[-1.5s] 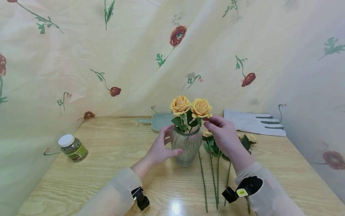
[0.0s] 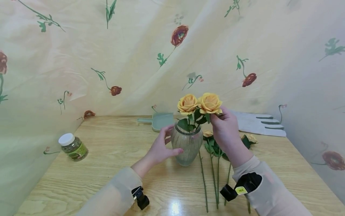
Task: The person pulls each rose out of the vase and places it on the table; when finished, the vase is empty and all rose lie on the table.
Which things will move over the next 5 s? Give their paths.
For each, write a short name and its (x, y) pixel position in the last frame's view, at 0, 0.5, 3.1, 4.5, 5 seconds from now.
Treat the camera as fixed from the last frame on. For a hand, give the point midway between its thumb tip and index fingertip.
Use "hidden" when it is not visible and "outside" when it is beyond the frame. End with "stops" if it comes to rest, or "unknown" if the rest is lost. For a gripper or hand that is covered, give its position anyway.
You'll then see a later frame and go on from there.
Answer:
yellow rose: (209, 106) (200, 105) (284, 119) (262, 140) (262, 141)
right hand: (213, 107) (208, 106) (284, 123) (265, 143) (269, 143)

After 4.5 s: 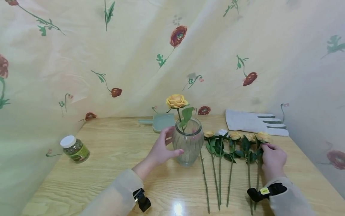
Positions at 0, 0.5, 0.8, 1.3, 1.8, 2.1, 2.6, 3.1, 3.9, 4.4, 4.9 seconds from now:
yellow rose: (177, 103) (177, 103) (177, 103) (177, 103) (177, 103) (177, 103) (177, 103) (175, 104) (173, 106) (180, 103) (202, 92)
right hand: (267, 143) (270, 143) (274, 140) (260, 125) (227, 114) (210, 116) (190, 120) (185, 118) (181, 119) (185, 116) (200, 105)

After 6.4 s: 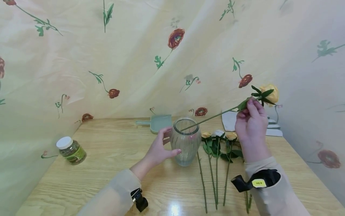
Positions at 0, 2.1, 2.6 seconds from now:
yellow rose: (267, 95) (279, 137) hidden
right hand: (256, 100) (279, 142) unknown

